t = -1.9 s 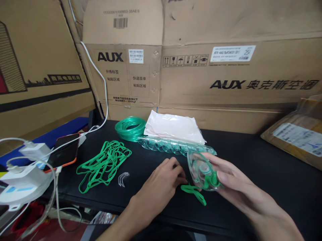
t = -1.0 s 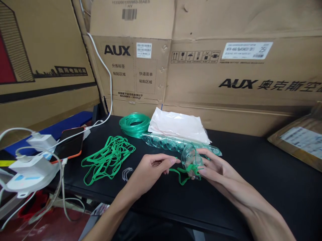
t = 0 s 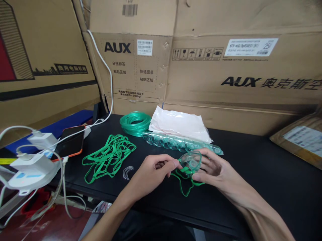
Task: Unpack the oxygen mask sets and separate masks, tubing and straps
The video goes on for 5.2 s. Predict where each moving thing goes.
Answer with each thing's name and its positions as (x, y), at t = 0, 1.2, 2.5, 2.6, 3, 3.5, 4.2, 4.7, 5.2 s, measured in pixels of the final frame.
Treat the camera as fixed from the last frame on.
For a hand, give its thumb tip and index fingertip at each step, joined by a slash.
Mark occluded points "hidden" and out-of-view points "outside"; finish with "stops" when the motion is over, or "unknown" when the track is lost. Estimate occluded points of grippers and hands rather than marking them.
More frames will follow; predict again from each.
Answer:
clear oxygen mask with green strap: (190, 163) (187, 178) (186, 182) (187, 185) (181, 171) (182, 164) (187, 165) (202, 160) (200, 162)
left hand: (177, 161)/(181, 169) (180, 161)/(174, 182) (182, 174)/(184, 181) (186, 180)/(184, 185) (177, 161)/(175, 174) (169, 155)/(172, 163) (179, 156)/(178, 165) (140, 115)/(139, 115) (130, 115)/(128, 111)
right hand: (191, 175)/(192, 155) (183, 167)/(183, 171) (194, 161)/(194, 166) (192, 162)/(191, 168) (189, 157)/(192, 143) (176, 161)/(181, 152) (177, 160)/(174, 152) (190, 155)/(185, 148) (187, 157)/(183, 151)

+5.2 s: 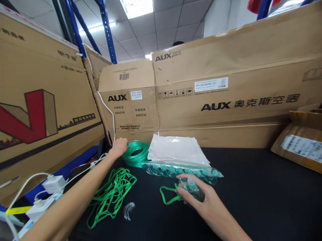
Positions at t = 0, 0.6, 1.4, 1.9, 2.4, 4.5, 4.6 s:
clear oxygen mask with green strap: (191, 189) (191, 190) (191, 191) (192, 191) (169, 170) (209, 207) (202, 209)
coil of green tubing: (136, 151) (131, 143) (132, 129) (129, 117) (128, 106) (184, 223) (183, 223)
left hand: (130, 146)/(128, 143) (128, 133)/(124, 133) (127, 116)/(126, 114) (123, 105)/(123, 106) (120, 92)/(120, 98) (169, 228)/(171, 235) (170, 227)/(171, 232)
right hand: (178, 185)/(176, 179) (177, 185)/(176, 180) (178, 186)/(175, 181) (179, 185)/(176, 181) (159, 162)/(157, 163) (193, 207)/(198, 196) (185, 210)/(193, 202)

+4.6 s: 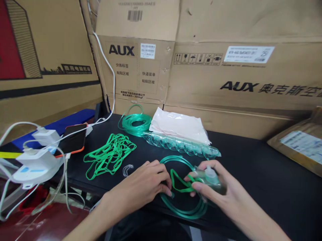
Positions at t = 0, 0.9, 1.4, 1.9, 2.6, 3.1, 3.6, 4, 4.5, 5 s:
clear oxygen mask with green strap: (209, 179) (212, 171) (195, 178) (195, 179) (196, 180) (195, 179) (197, 178) (198, 179) (198, 181) (195, 180)
coil of green tubing: (182, 187) (168, 175) stops
left hand: (169, 188)/(169, 192) (172, 171)/(175, 171) (176, 170)/(179, 168) (176, 173)/(181, 170) (175, 170)/(180, 172) (171, 170)/(176, 178) (178, 172)/(182, 168) (177, 169)/(181, 167) (173, 169)/(180, 171) (172, 170)/(178, 172)
right hand: (192, 178)/(197, 172) (202, 168)/(200, 162) (185, 178)/(184, 179) (185, 178)/(182, 179) (187, 177)/(186, 184) (183, 174)/(182, 182) (186, 176)/(183, 176) (185, 175)/(191, 186) (187, 175)/(192, 190) (185, 176)/(185, 181)

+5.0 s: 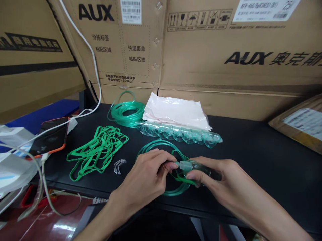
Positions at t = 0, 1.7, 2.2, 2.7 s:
coil of green tubing: (164, 167) (181, 199) (189, 190) (187, 168)
left hand: (169, 162)/(177, 165) (157, 185)/(171, 163) (157, 179)/(161, 170) (157, 162)/(161, 157)

